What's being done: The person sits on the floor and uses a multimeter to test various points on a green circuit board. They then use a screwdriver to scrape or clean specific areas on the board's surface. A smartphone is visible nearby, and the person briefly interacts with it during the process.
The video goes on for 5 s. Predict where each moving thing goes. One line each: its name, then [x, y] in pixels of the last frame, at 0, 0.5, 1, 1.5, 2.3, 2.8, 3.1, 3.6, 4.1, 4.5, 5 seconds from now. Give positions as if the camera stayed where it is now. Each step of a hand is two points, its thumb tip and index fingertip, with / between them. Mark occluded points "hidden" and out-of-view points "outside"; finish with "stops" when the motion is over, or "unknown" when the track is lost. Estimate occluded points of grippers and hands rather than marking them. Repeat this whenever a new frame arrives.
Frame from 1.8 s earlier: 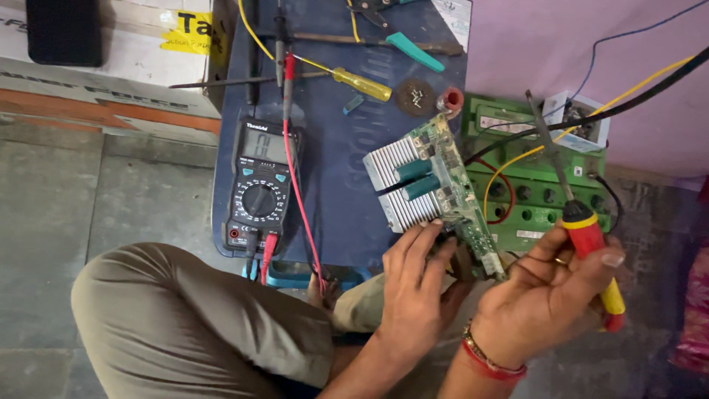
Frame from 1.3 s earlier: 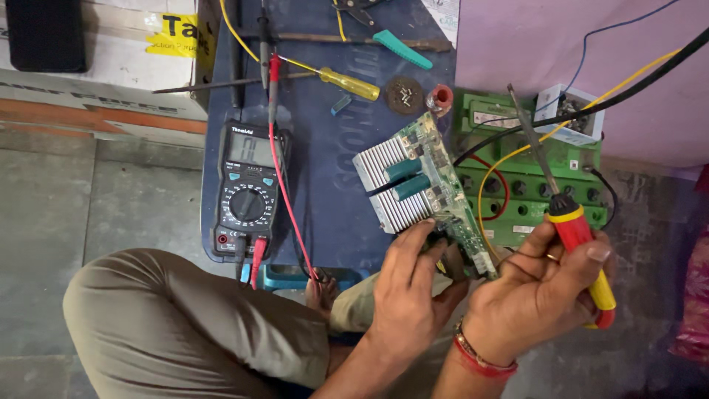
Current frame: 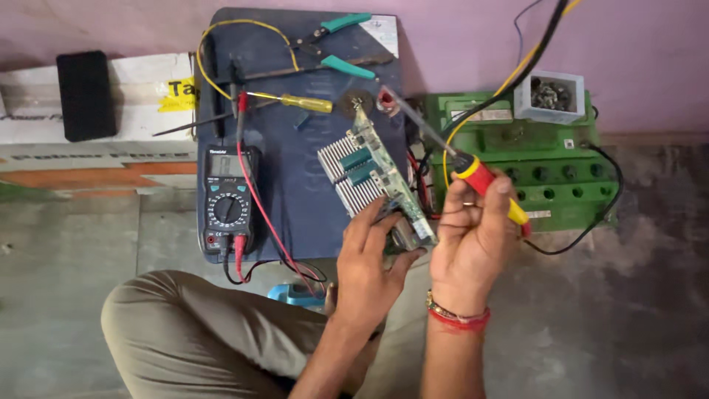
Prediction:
green circuit board with heatsink: [381, 175] [379, 183] [372, 193] [356, 193] [353, 191] [379, 197] [383, 198] [393, 198] [370, 186] [359, 187] [380, 177]
red and yellow soldering iron: [469, 168] [462, 170] [456, 179] [456, 176] [457, 175] [462, 174] [464, 174] [467, 176] [507, 180] [513, 184] [517, 219]
left hand: [417, 254]/[396, 215] [415, 251]/[404, 231] [367, 262]/[364, 245] [344, 259]/[343, 246] [339, 258]/[341, 244] [375, 259]/[375, 246] [384, 261]/[384, 247] [419, 273]/[392, 231] [368, 254]/[345, 228] [356, 258]/[337, 227] [393, 261]/[380, 230]
right hand: [509, 187]/[496, 170] [499, 186]/[484, 173] [498, 192]/[481, 176] [499, 189]/[482, 173] [497, 188]/[481, 174] [501, 187]/[485, 174] [503, 188]/[488, 174] [506, 191]/[493, 177] [545, 198]/[529, 183] [551, 201]/[538, 187] [555, 233]/[539, 217]

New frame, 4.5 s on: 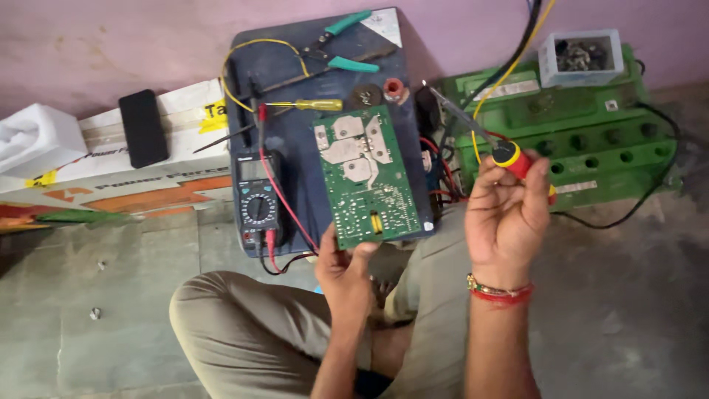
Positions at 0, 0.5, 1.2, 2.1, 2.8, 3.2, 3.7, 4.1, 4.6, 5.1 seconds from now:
green circuit board with heatsink: [367, 177] [386, 167] [395, 167] [394, 168] [389, 169] [393, 172] [393, 173] [393, 173] [403, 170] [386, 175]
red and yellow soldering iron: [507, 155] [519, 190] [552, 254] [504, 254] [491, 259] [491, 261] [497, 262] [496, 257] [489, 255] [485, 252]
left hand: [370, 242]/[351, 217] [406, 244]/[391, 216] [431, 229]/[403, 207] [436, 218]/[419, 203] [427, 221]/[413, 205] [432, 226]/[414, 206] [431, 225]/[412, 206] [431, 228]/[402, 200] [437, 232]/[411, 206] [427, 226]/[399, 206]
right hand: [546, 166]/[532, 154] [558, 198]/[541, 185] [575, 271]/[583, 265] [517, 272]/[543, 263] [507, 276]/[523, 269] [506, 277]/[521, 275] [515, 277]/[530, 276] [514, 270]/[531, 267] [506, 269]/[522, 267] [501, 266]/[517, 262]

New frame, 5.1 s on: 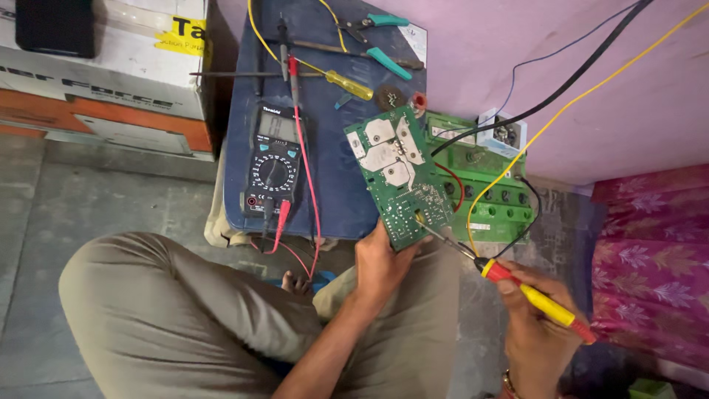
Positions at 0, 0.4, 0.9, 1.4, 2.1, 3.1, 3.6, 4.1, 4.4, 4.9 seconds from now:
right hand: [505, 282]/[518, 280] [510, 283]/[525, 279] [510, 280]/[522, 277] [518, 271]/[521, 270] [518, 268]/[519, 271] [505, 277]/[512, 274] [507, 276]/[516, 275] [505, 278]/[512, 275] [503, 278]/[511, 274] [498, 278]/[507, 273]

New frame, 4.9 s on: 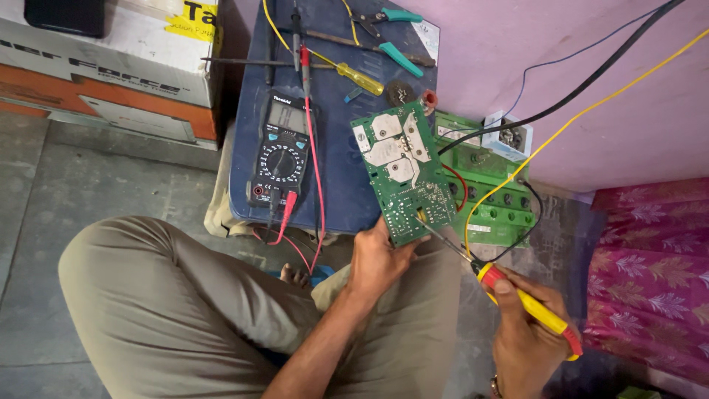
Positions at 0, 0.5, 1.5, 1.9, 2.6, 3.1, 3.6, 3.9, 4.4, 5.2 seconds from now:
green circuit board with heatsink: [402, 173] [428, 200] [422, 170] stops
red and yellow soldering iron: [485, 272] [517, 288] [607, 274] [590, 265] [430, 304] [582, 264] [582, 270] [490, 302] [407, 307] [506, 262]
left hand: [425, 235]/[413, 213] [424, 262]/[415, 233] [436, 323]/[415, 313] [434, 343]/[422, 326] [407, 393]/[416, 358] outside/[456, 394] outside outside [408, 370]/[414, 352] outside
right hand: [502, 281]/[511, 276] [539, 317]/[534, 305] [624, 315]/[613, 291] [578, 304]/[582, 286] [405, 348]/[425, 356] [564, 293]/[587, 296] [561, 300]/[577, 300] [461, 361]/[490, 368] [391, 373]/[410, 375] [460, 305]/[501, 305]

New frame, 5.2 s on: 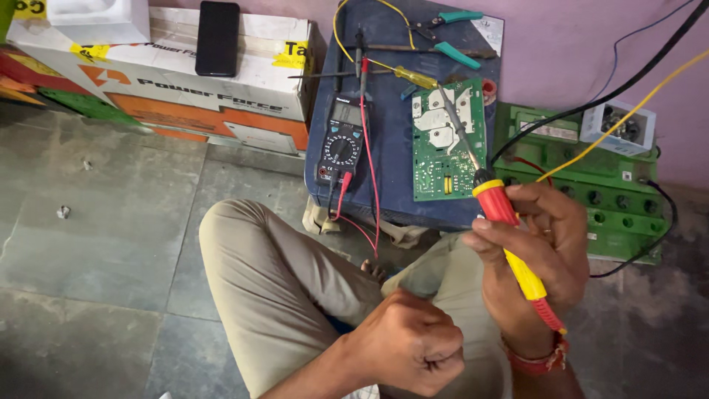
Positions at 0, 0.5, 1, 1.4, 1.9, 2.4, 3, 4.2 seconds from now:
red and yellow soldering iron: [489, 187] [434, 216] [373, 262] [538, 180] [529, 193] [397, 274] [523, 127] [524, 136]
left hand: [449, 350]/[423, 352] [456, 345]/[452, 327] [464, 322]/[459, 308] [482, 352]/[461, 341] [479, 353]/[462, 344] [459, 328]/[461, 314] [439, 249]/[431, 231] [440, 204]/[422, 194]
right hand: [457, 231]/[480, 219] [421, 268]/[431, 255] [374, 321]/[375, 300] [519, 215]/[537, 212] [513, 225]/[530, 226] [397, 311]/[401, 301] [498, 150]/[508, 145] [505, 152]/[515, 145]

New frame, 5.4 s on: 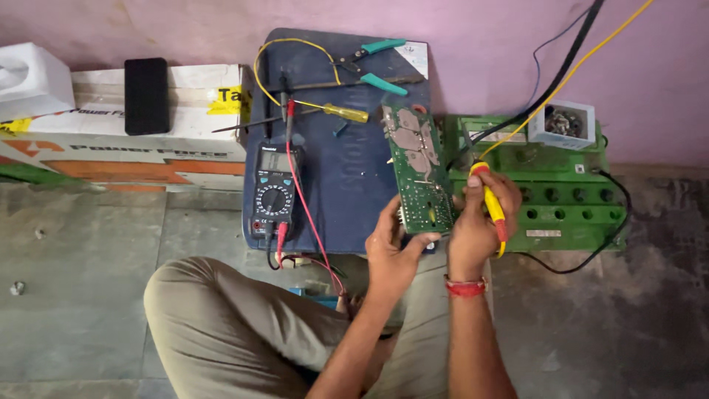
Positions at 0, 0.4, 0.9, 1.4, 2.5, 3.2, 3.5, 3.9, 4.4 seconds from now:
green circuit board with heatsink: [418, 171] [412, 172] [395, 185] [395, 193] [374, 205] [369, 204] [367, 205] [365, 207] [362, 208]
red and yellow soldering iron: [480, 168] [473, 171] [451, 184] [479, 234] [462, 255] stops
left hand: [436, 234]/[412, 195] [421, 235]/[409, 206] [391, 244]/[384, 226] [341, 230]/[363, 211] [362, 232]/[371, 213] [365, 235]/[373, 221] [365, 232]/[373, 217] stops
right hand: [475, 180]/[482, 174] [459, 186]/[469, 181] [434, 202]/[448, 195] [501, 256]/[507, 237] [476, 274]/[499, 257] [482, 266]/[495, 255] [484, 261]/[492, 254] stops

